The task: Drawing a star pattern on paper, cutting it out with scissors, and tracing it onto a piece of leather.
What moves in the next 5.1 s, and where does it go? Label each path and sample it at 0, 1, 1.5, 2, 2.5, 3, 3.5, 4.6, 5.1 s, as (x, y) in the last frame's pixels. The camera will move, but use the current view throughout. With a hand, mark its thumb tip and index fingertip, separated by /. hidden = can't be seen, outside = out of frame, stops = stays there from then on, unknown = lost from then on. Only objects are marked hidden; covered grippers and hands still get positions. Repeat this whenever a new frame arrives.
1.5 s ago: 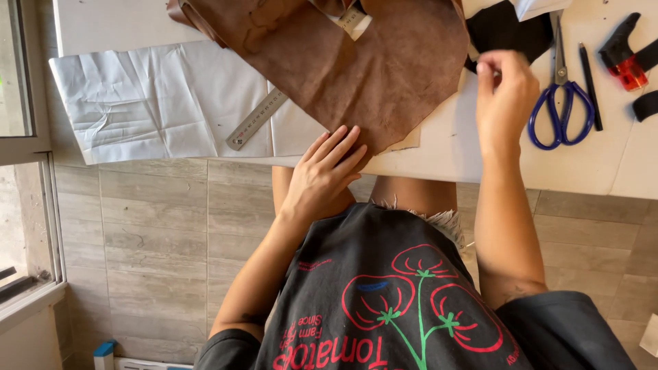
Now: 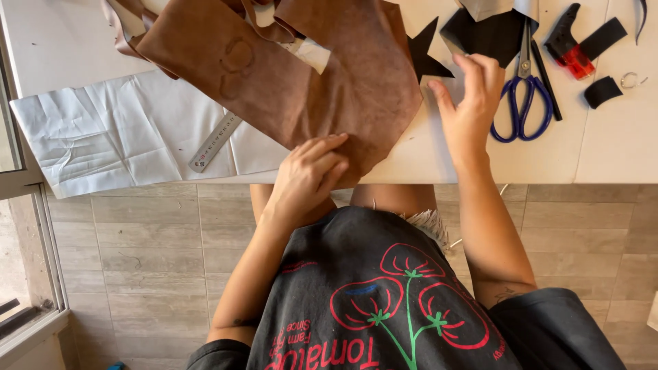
brown leather piece: (308, 87) (306, 77) (287, 82) (296, 75) (303, 84) stops
black paper star: (419, 56) (377, 117) (370, 110) (370, 110) (370, 110) (367, 113) (365, 132) (374, 111) (351, 127)
left hand: (347, 164)/(343, 163) (412, 36)/(417, 35) (357, 89)/(348, 57) (363, 148)/(349, 91) (365, 173)/(350, 146) (332, 141)/(320, 120) (319, 114)/(324, 105) (359, 133)/(332, 106) (345, 136)/(334, 118)
right hand: (428, 79)/(455, 54) (409, 119)/(409, 109) (408, 97)/(408, 72) (409, 120)/(402, 99) (399, 118)/(407, 97) (385, 141)/(404, 139) (369, 132)/(379, 95) (400, 106)/(405, 110) (389, 127)/(402, 113)

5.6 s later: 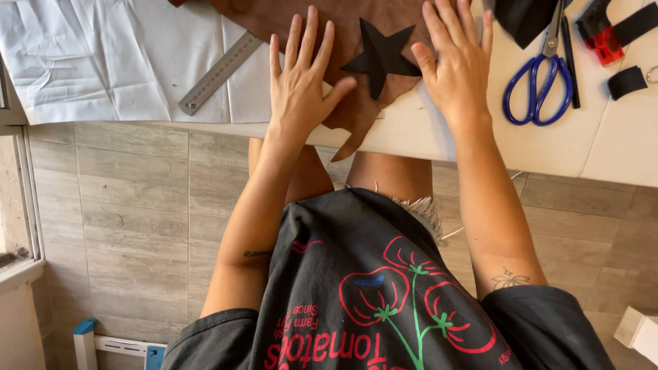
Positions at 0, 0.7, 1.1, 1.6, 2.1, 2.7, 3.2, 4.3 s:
black paper star: (380, 56) (379, 57) (379, 71) (358, 79) (372, 73) (375, 60) (373, 58) (504, 60)
left hand: (357, 79)/(332, 23) (367, 121)/(356, 86) (350, 120)/(316, 87) (354, 109)/(323, 71) (326, 88)/(336, 71) (374, 119)/(367, 101) (337, 86)/(331, 63) (313, 67)/(314, 51)
right hand: (414, 48)/(426, 4) (384, 76)/(388, 24) (386, 79)/(395, 61) (363, 85)/(359, 35) (374, 68)/(383, 36) (387, 48)/(393, 12) (379, 46)/(380, 18) (522, 45)/(533, 19)

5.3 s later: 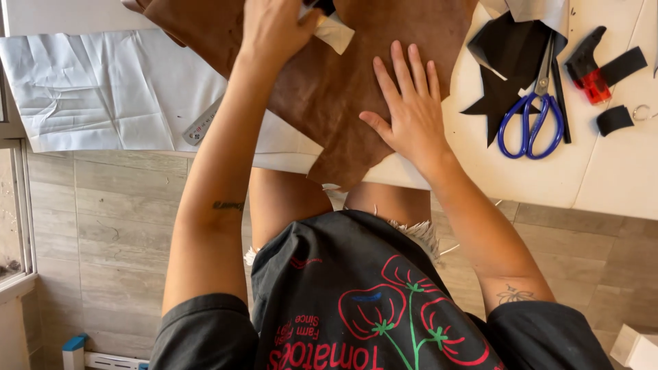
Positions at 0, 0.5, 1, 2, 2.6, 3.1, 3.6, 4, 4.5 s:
brown leather piece: (327, 70) (358, 73) (365, 65) (369, 81) (334, 66) stops
black paper star: (497, 103) (497, 103) (497, 103) (514, 108) (345, 104) (315, 93) (332, 98) (331, 94) (316, 83)
right hand: (359, 115)/(376, 58) (412, 106)/(405, 48) (433, 98)/(426, 33) (510, 90)/(519, 73) (359, 92)/(378, 84) (358, 96)/(378, 108) (362, 90)/(367, 87) (361, 88)/(373, 92) (360, 93)/(372, 98)

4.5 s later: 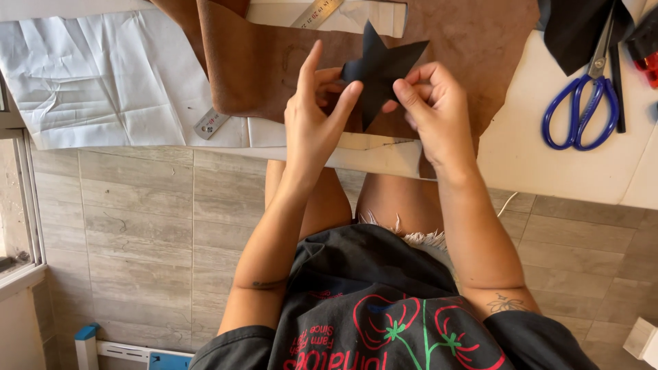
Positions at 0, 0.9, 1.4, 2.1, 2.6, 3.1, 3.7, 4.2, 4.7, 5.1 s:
black paper star: (378, 70) (373, 87) (364, 95) (357, 92) (361, 97) (373, 90) (367, 89) (370, 87) (372, 88) (432, 76)
left hand: (357, 89)/(320, 45) (356, 105)/(362, 83) (313, 89)/(320, 69) (350, 128)/(348, 126) (330, 110)/(335, 119) (356, 108)/(363, 90) (354, 130)/(352, 125) (364, 119)/(356, 115) (364, 102)/(357, 80) (372, 104)/(368, 81)
right hand: (396, 80)/(408, 86) (378, 111)/(372, 92) (387, 109)/(374, 93) (370, 95)/(366, 67) (381, 120)/(367, 67) (399, 122)/(381, 56) (398, 145)/(376, 105) (396, 150)/(376, 105) (394, 152)/(376, 107) (486, 112)/(493, 73)

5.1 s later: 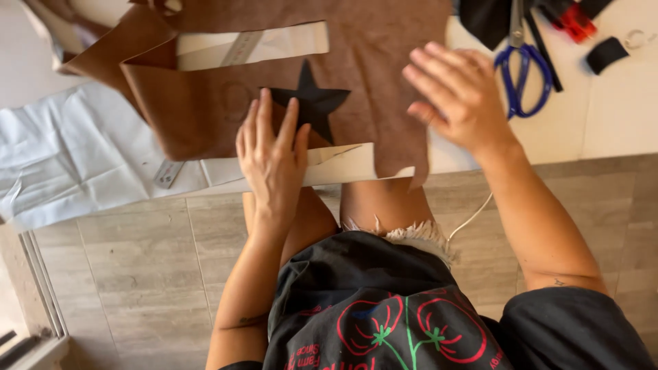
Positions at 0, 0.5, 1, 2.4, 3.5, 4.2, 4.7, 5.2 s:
black paper star: (306, 101) (300, 98) (297, 102) (293, 96) stops
black pen: (544, 51) (531, 26) hidden (348, 84) (362, 38) (361, 43) (362, 45) (364, 54)
left hand: (302, 123)/(293, 102) (324, 135)/(317, 113) (331, 138)/(309, 104) (338, 141)/(305, 99) (332, 123)/(305, 92) (328, 132)/(305, 96) stops
right hand: (408, 106)/(405, 69) (524, 41)/(531, 16) unknown

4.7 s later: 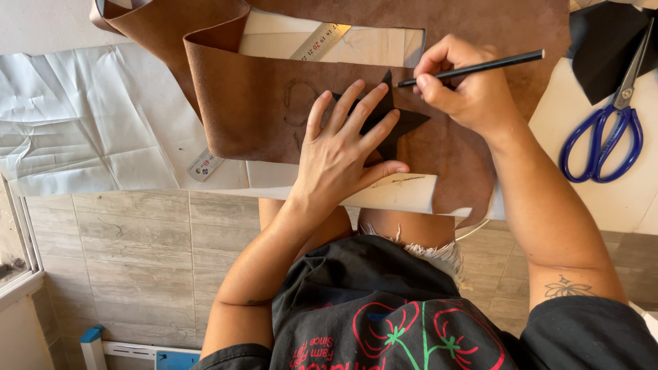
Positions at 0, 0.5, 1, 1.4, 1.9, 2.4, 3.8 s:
black pen: (470, 70) (468, 80) (478, 100) (467, 105) (492, 110) (525, 113) (480, 156)
left hand: (413, 164)/(394, 114) (414, 166)/(393, 116) (417, 182)/(402, 118) (417, 180)/(402, 117) (417, 180)/(402, 118) (402, 131)/(397, 122) (384, 137)/(419, 114)
right hand: (419, 79)/(422, 78) (421, 89)/(423, 89) (434, 99)/(437, 94) (424, 103)/(430, 102) (448, 106)/(455, 106) (478, 106)/(482, 104) (447, 130)/(458, 134)

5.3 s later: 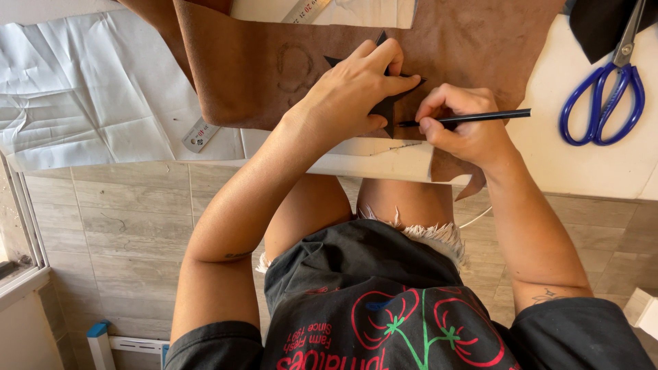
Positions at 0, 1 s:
black pen: (464, 118) (431, 81)
left hand: (376, 118)/(417, 78) (361, 111)/(421, 29)
right hand: (422, 121)/(424, 123) (403, 99)/(402, 95)

